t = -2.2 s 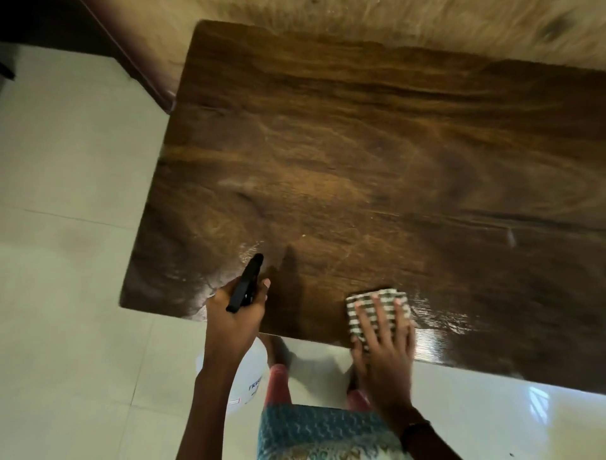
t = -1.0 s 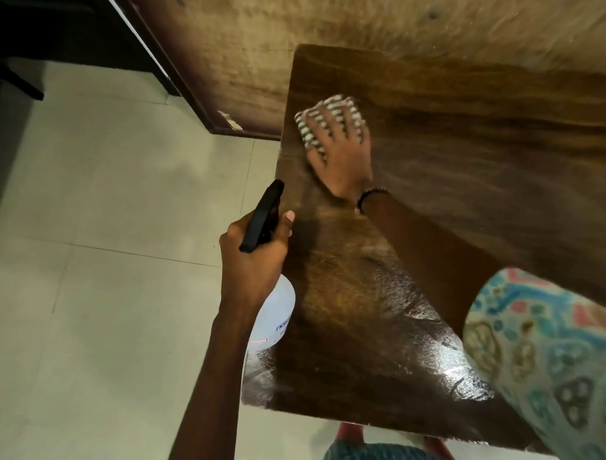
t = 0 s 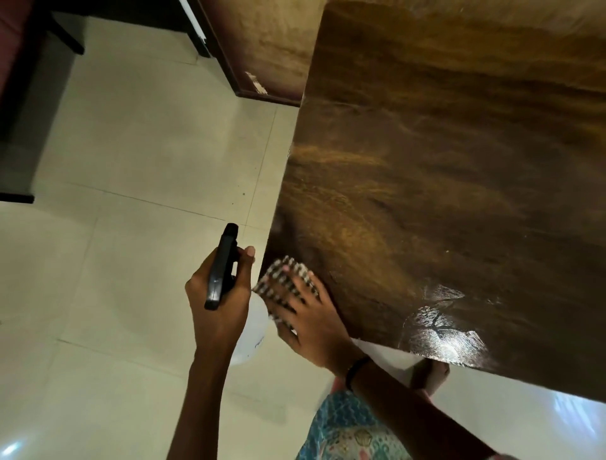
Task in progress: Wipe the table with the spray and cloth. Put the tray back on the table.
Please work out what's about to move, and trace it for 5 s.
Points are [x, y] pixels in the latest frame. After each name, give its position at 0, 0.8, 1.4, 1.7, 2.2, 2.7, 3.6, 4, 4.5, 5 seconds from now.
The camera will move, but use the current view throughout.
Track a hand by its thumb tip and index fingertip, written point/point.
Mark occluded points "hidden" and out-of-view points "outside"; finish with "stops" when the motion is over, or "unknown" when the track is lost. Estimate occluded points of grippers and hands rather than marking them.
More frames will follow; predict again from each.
white spray bottle with black trigger: [237, 311] [283, 276] [279, 274] stops
checkered cloth: [287, 287] [339, 278] [336, 270] [336, 283] stops
left hand: [248, 247]/[249, 245] [289, 249]/[273, 229] [302, 266]/[253, 237] [314, 319]/[291, 308] outside unknown
right hand: [281, 320]/[265, 295] [320, 297]/[326, 267] [303, 303]/[322, 263] [366, 297]/[357, 281] outside unknown

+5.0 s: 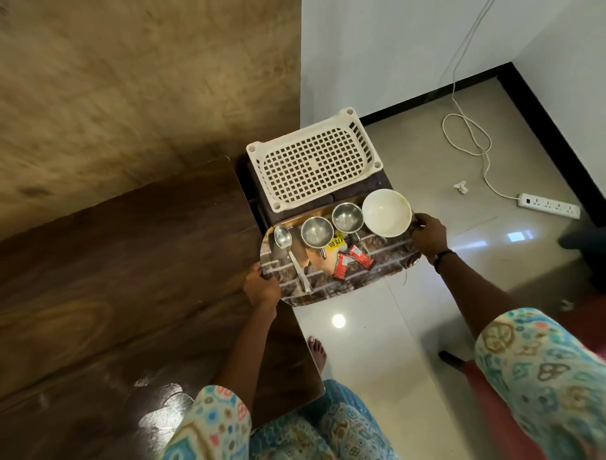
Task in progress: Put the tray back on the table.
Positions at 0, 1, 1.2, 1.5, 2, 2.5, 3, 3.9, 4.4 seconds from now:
patterned tray with cups, bowl and spoon: [339, 251] [148, 337] [101, 365] [59, 381] [48, 377] [47, 380] [56, 375] outside outside
left hand: [269, 282]/[263, 262] outside outside outside outside outside outside outside outside
right hand: [414, 227]/[412, 220] [191, 367]/[196, 344] [129, 394]/[137, 368] [79, 392]/[92, 367] [60, 384]/[74, 363] [66, 377]/[78, 360] [68, 376]/[80, 358] outside outside

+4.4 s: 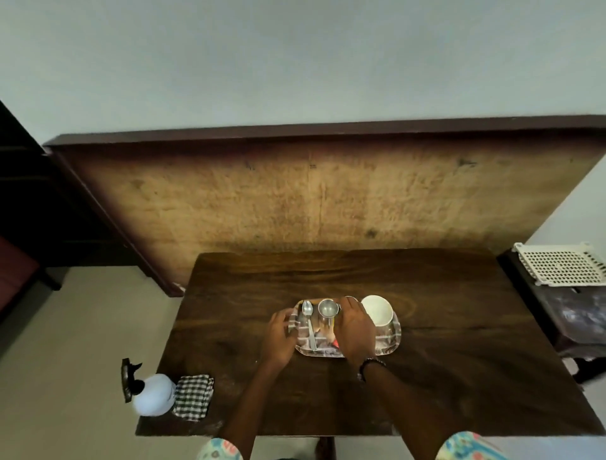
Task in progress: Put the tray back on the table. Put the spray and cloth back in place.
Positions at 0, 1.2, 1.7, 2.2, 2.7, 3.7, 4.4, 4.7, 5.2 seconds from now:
white spray bottle with black trigger: [150, 393] [150, 393] [153, 392] [159, 395] [193, 378] [476, 329] [594, 263] [581, 254] [555, 260]
checkered cloth: [193, 397] [193, 397] [192, 395] [195, 396] [230, 368] [546, 333] outside outside outside
left hand: [295, 329]/[294, 312] [104, 401]/[94, 389] [144, 392]/[137, 359] [154, 384]/[150, 371] [190, 373]/[187, 346] [509, 321]/[494, 289] outside/[605, 229] outside/[587, 230] [578, 251]/[557, 238]
right hand: [340, 322]/[336, 309] [174, 373]/[170, 363] [180, 398]/[211, 380] [183, 397]/[202, 390] [219, 374]/[230, 360] [542, 334]/[543, 323] outside outside outside

